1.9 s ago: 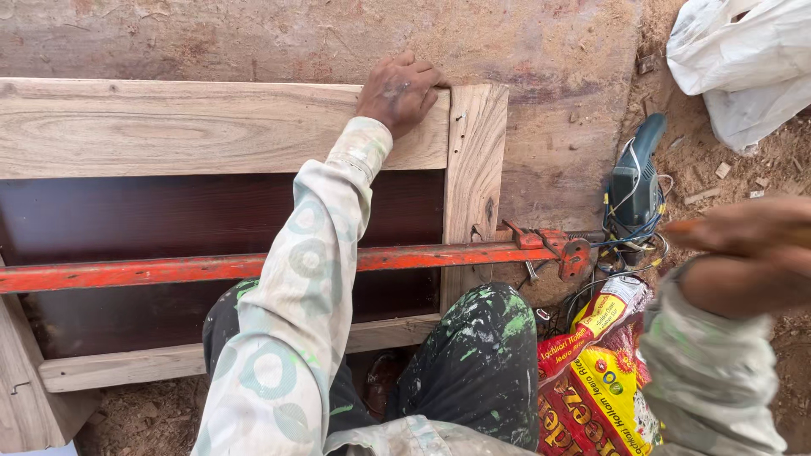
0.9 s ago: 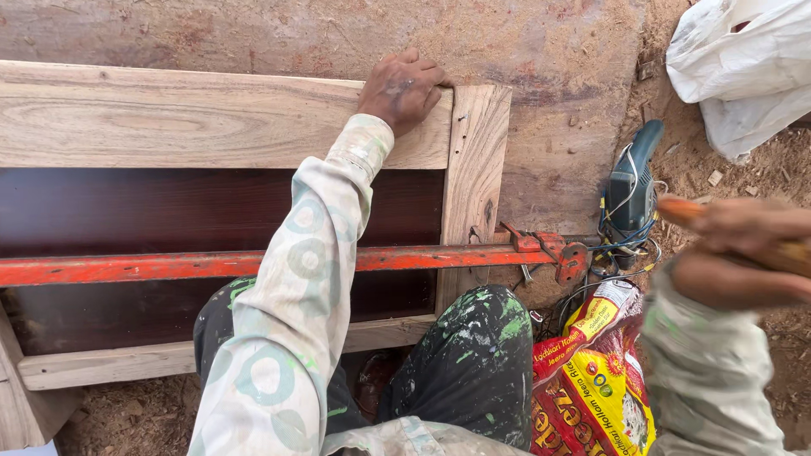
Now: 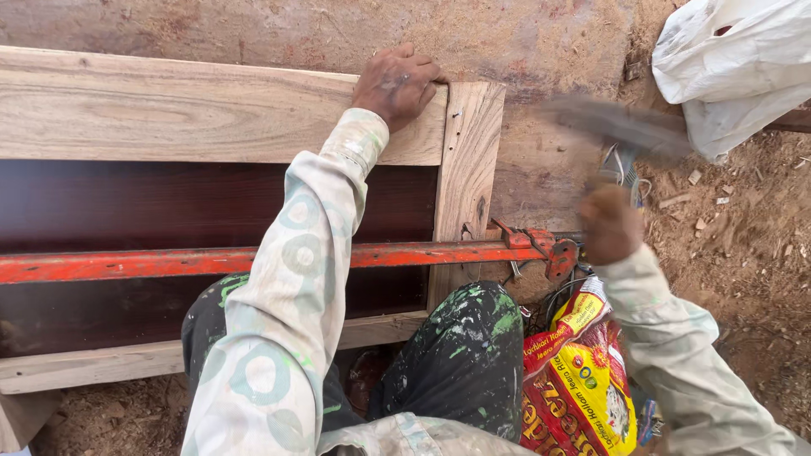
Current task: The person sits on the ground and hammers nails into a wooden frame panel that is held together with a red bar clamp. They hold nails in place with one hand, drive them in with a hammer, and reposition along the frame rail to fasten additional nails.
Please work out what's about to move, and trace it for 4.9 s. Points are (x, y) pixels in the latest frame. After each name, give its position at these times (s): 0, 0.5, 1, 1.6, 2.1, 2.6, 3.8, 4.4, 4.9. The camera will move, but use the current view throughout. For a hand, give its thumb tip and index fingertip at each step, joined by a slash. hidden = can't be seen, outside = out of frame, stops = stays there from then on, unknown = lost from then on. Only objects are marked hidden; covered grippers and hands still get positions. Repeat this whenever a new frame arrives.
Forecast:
ball-peen hammer with wooden handle: (608, 171) (630, 117) (545, 137) (753, 250) (540, 137) (536, 130) (563, 138) (522, 193) (485, 208)
right hand: (589, 197)/(598, 191) (621, 205)/(621, 199) (564, 205)/(575, 196) (653, 210)/(652, 202) (568, 196)/(581, 194) (567, 199)/(578, 197) (582, 203)/(579, 209) (520, 233)/(499, 239) (500, 240)/(482, 249)

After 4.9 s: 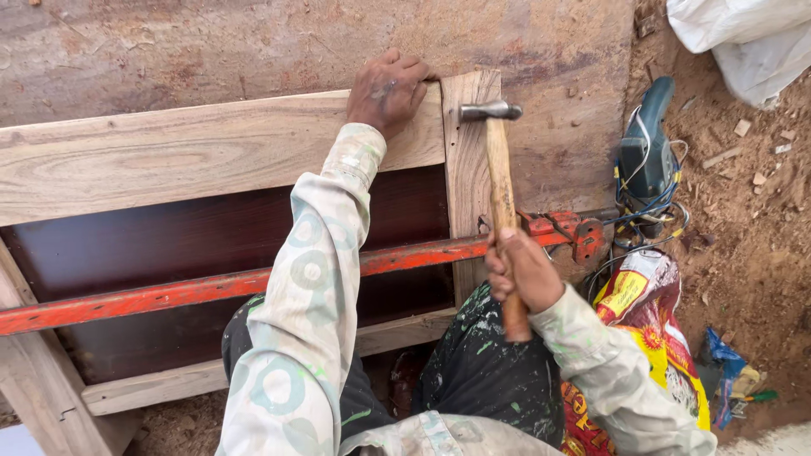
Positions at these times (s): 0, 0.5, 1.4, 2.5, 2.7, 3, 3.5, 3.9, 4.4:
ball-peen hammer with wooden handle: (502, 196) (527, 185) (572, 144) (679, 134) (642, 144) (674, 215) (496, 236) (530, 226) (571, 262)
left hand: (424, 77)/(423, 78) (426, 79)/(422, 78) (424, 80)/(424, 80) (434, 75)/(432, 76) (438, 71)/(435, 67) (410, 57)/(419, 39) (441, 106)/(454, 127) (435, 129)/(449, 142) (468, 154)/(466, 188)
right hand: (523, 227)/(505, 239) (534, 238)/(516, 242) (587, 196)/(598, 185) (647, 180)/(653, 181) (640, 208)/(641, 205) (604, 315)/(560, 306) (513, 265)/(486, 275) (548, 276)/(538, 296) (579, 332)/(566, 369)

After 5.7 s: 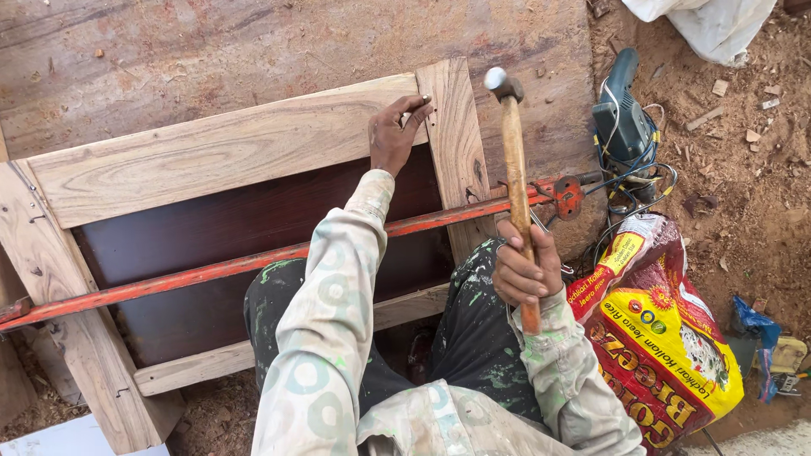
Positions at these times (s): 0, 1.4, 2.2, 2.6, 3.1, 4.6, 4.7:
ball-peen hammer with wooden handle: (516, 177) (513, 132) (507, 205) (491, 207) (491, 208) (499, 202) (501, 193)
left hand: (433, 108)/(428, 97) (436, 113)/(437, 103) (480, 124)/(522, 103) (462, 107)/(495, 119) (466, 114)/(498, 110) (414, 79)/(491, 107) (423, 69)/(476, 78)
right hand: (532, 226)/(519, 245) (561, 174)/(576, 159) (527, 259)/(509, 296) (511, 248)/(496, 286) (513, 247)/(499, 285) (521, 237)/(504, 277) (520, 235)/(499, 269)

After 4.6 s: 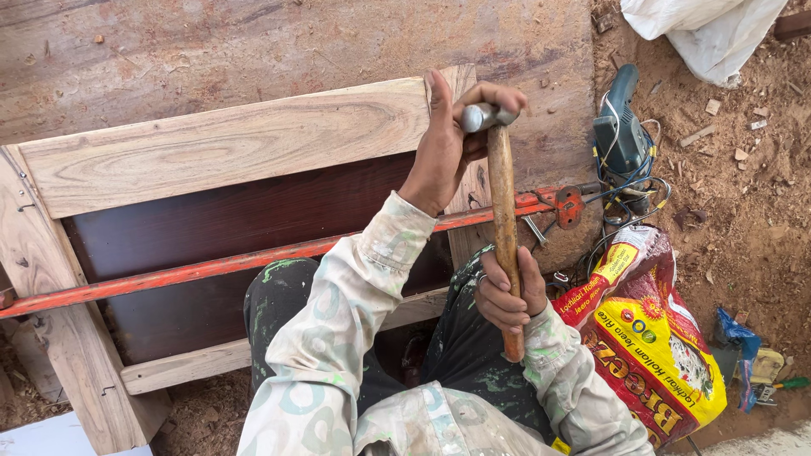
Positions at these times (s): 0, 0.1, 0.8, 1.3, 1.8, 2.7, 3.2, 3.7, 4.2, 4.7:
ball-peen hammer with wooden handle: (503, 209) (505, 200) (575, 204) (597, 160) (678, 136) (602, 102) (634, 113) (662, 85) (753, 136) (751, 144)
left hand: (430, 85)/(503, 116) (439, 75)/(487, 87) (375, 74)/(374, 102) (397, 96)/(390, 109) (398, 98)/(392, 112) stops
right hand: (524, 244)/(506, 283) (523, 242)/(501, 275) (557, 235)/(563, 214) (591, 189)/(604, 166) (619, 162)/(632, 140) (603, 148)/(615, 128) (612, 150)/(631, 121) (614, 150)/(626, 132) (654, 165)/(667, 132) (660, 156)/(651, 137)

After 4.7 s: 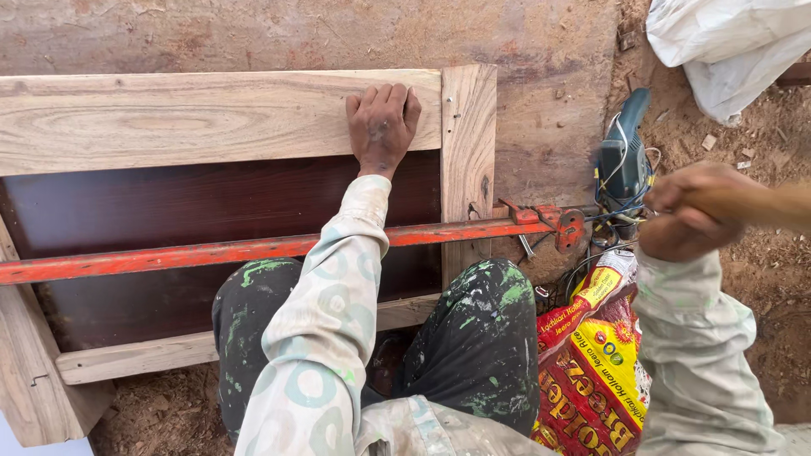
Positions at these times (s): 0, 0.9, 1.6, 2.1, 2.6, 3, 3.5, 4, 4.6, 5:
ball-peen hammer with wooden handle: (767, 205) (667, 119) (525, 141) (528, 134) (525, 148) (783, 226) (753, 193) (705, 133) (583, 152) (520, 183)
left hand: (412, 90)/(403, 105) (412, 92)/(403, 104) (414, 89)/(403, 104) (414, 89)/(405, 104) (415, 91)/(406, 106) (415, 92)/(406, 107) (404, 100)/(402, 88) stops
right hand: (674, 200)/(666, 178) (636, 182)/(639, 180) (566, 169)/(579, 163) (562, 177)/(583, 169) (566, 180)/(581, 163) (743, 236)/(726, 173) (681, 217)/(692, 187) (650, 178)/(648, 166) (572, 198)/(557, 209) (541, 212)/(527, 223)

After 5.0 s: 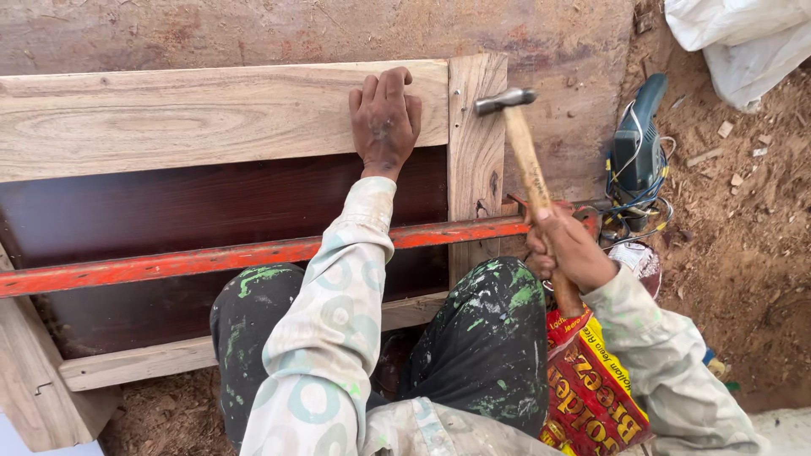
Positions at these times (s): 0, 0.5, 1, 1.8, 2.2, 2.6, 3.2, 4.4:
ball-peen hammer with wooden handle: (530, 175) (524, 176) (593, 179) (564, 119) (549, 98) (544, 149) (549, 226) (539, 140)
right hand: (552, 206)/(537, 216) (543, 208)/(531, 220) (588, 184)/(597, 170) (595, 147)/(612, 138) (583, 147)/(604, 146) (585, 162)/(604, 153) (598, 192)/(610, 191) (583, 150)/(607, 146)

